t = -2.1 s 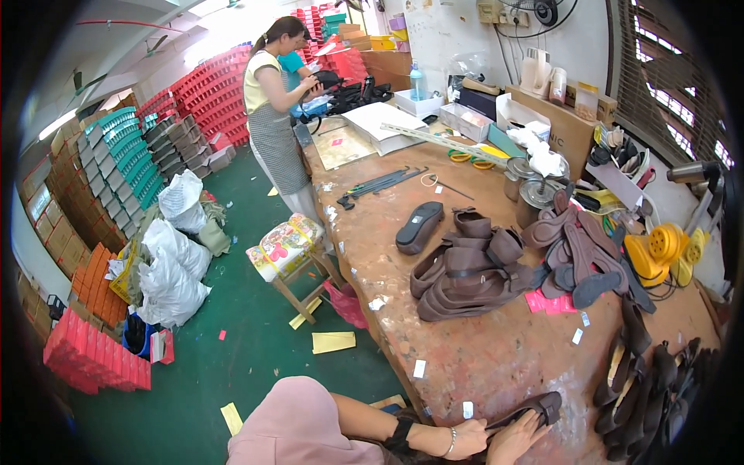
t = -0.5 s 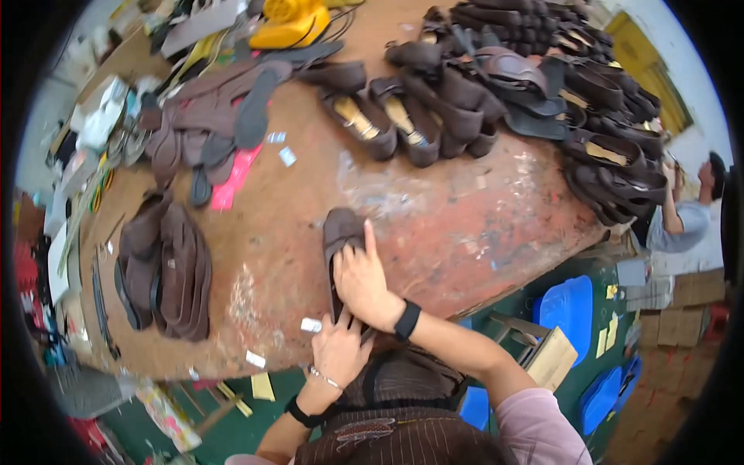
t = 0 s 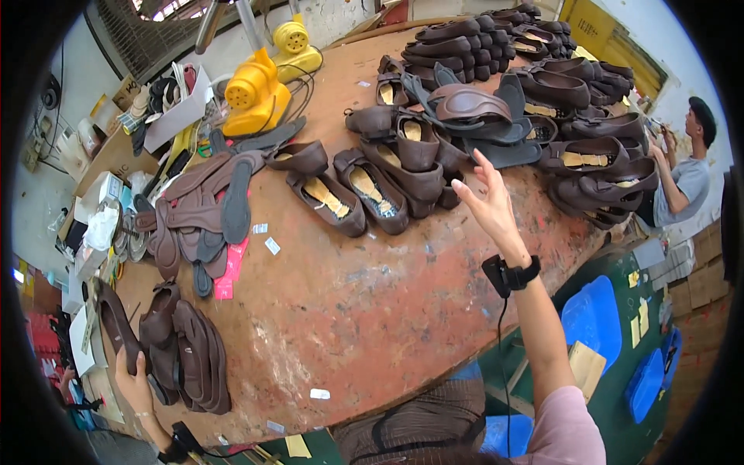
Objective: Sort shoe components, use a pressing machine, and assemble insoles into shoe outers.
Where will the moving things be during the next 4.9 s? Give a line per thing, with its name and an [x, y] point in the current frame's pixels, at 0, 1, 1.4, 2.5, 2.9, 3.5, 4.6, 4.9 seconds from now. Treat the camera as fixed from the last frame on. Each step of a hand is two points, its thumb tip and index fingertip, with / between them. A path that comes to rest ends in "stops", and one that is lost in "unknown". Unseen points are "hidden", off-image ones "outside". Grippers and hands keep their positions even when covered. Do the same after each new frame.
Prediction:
brown bow flat shoe: [119, 325] [134, 350] stops
brown bow flat shoe: hidden [402, 242] [401, 260] [349, 365] [342, 370] [331, 372] stops
bunch of brown flat shoes: [378, 184] [329, 221] [319, 267] stops
brown padded insole: hidden hidden hidden [496, 244] [438, 324] [355, 368] [349, 373] [347, 374]
pile of brown and grey insoles: [474, 114] [474, 114] [493, 165] [454, 200] stops
left hand: [142, 359]/[126, 346] [299, 274]/[303, 224] [347, 308]/[360, 271] [334, 398]/[324, 378] [320, 403]/[301, 377] [329, 402]/[265, 380] [320, 404]/[290, 373] [305, 393]/[297, 382]
right hand: [453, 187]/[472, 154] [391, 306]/[365, 284] [509, 209]/[502, 189] [519, 240]/[513, 213] [433, 335]/[429, 288] [332, 402]/[318, 388] [324, 414]/[306, 400] [341, 399]/[328, 384]

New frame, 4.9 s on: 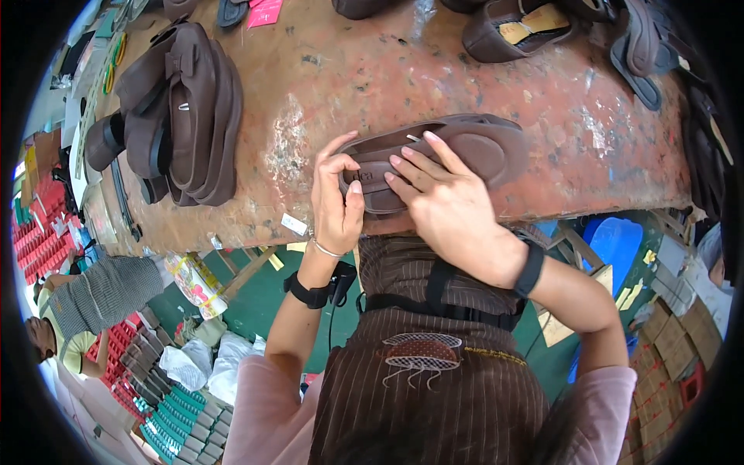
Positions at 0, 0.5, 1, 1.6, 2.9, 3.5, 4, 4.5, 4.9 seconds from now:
brown bow flat shoe: [424, 160] [476, 143] [485, 140] [487, 136] [96, 118] [109, 135] stops
brown bow flat shoe: outside outside outside outside outside outside [432, 156] [424, 161] [419, 162]
brown padded insole: [436, 166] [480, 176] [481, 163] [480, 156] hidden hidden hidden hidden hidden
brown padded insole: hidden hidden hidden hidden [628, 25] [695, 97] [680, 197] [620, 160] [445, 162]
left hand: [362, 180]/[352, 159] [464, 244]/[470, 211] [470, 247]/[474, 210] [472, 246]/[469, 213] [108, 151]/[86, 139] [533, 3]/outside [379, 210]/[381, 198] [383, 205]/[333, 137] [396, 217]/[301, 149]
right hand: [410, 202]/[397, 173] [498, 168]/[504, 143] [491, 175]/[483, 140] [486, 189]/[489, 141] [630, 34]/[642, 42] [700, 123]/[697, 99] [692, 243]/[695, 196] [621, 190]/[625, 126] [406, 213]/[387, 180]

